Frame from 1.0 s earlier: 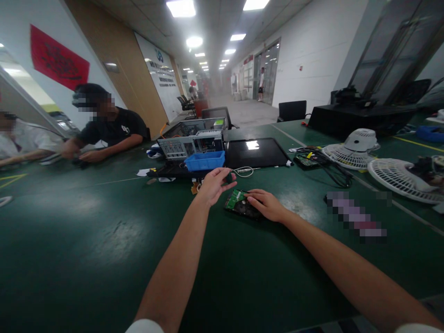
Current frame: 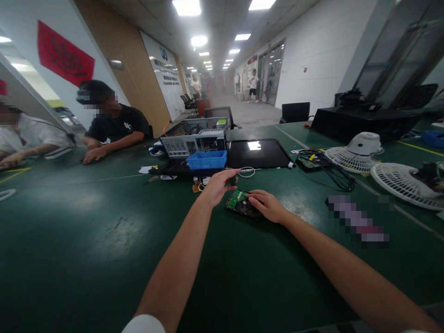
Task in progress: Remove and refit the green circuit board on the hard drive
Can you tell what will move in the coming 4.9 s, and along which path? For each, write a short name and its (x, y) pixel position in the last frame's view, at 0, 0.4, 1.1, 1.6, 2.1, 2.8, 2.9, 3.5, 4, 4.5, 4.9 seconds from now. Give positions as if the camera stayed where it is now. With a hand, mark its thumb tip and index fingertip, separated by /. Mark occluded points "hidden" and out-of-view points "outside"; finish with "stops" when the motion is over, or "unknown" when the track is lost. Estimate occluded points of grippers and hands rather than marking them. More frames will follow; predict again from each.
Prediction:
left hand: (236, 171)/(240, 171) (233, 171)/(233, 173) (231, 169)/(230, 172) (235, 171)/(238, 172) stops

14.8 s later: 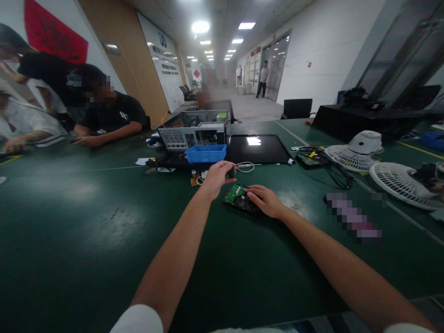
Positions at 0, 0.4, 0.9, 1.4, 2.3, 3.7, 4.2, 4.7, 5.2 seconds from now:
small dark green screwdriver: (232, 175) (232, 175) (232, 174) (231, 175) (231, 175) (188, 183) (195, 182) (202, 182) (210, 181)
left hand: (233, 163)/(236, 166) (233, 164)/(237, 165) (233, 162)/(236, 164) (237, 164)/(237, 166) (236, 164)/(237, 168) (192, 187)/(188, 187) (194, 193)/(189, 192) (188, 195)/(187, 193) (213, 187)/(210, 189)
right hand: (250, 195)/(243, 191) (250, 194)/(243, 191) (249, 194)/(243, 191) (250, 194)/(243, 191) (250, 194)/(243, 191) (248, 199)/(245, 185) (246, 215)/(243, 188) (255, 215)/(243, 194) (248, 215)/(241, 193)

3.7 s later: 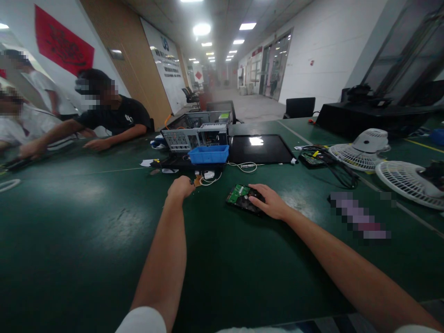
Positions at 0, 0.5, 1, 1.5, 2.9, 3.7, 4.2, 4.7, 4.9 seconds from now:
small dark green screwdriver: (191, 183) (198, 183) (205, 182) (213, 182) (231, 187) (232, 189) (232, 189) (229, 186) (228, 190)
left hand: (195, 187)/(192, 188) (197, 194)/(192, 192) (191, 196)/(191, 194) (216, 187)/(213, 190) (235, 190)/(236, 191) (236, 192)/(238, 192) (237, 192)/(238, 192) (235, 189)/(234, 189) (236, 194)/(235, 192)
right hand: (251, 199)/(248, 185) (249, 215)/(246, 188) (258, 215)/(246, 194) (252, 215)/(244, 193) (255, 218)/(244, 200) unknown

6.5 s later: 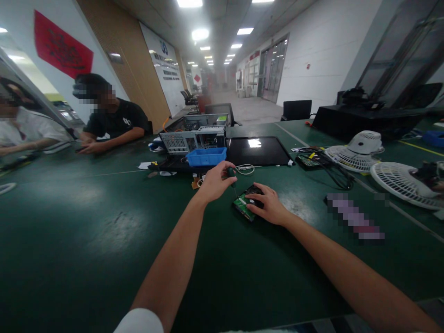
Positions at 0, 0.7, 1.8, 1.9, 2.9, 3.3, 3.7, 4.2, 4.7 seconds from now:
small dark green screwdriver: (231, 175) (234, 177) (235, 184) stops
left hand: (236, 179)/(236, 167) (239, 179)/(239, 170) (239, 175)/(238, 172) (239, 175)/(239, 173) (240, 173)/(243, 171) (240, 172)/(241, 170) (242, 171)/(241, 175) (243, 174)/(245, 173) (241, 173)/(240, 175)

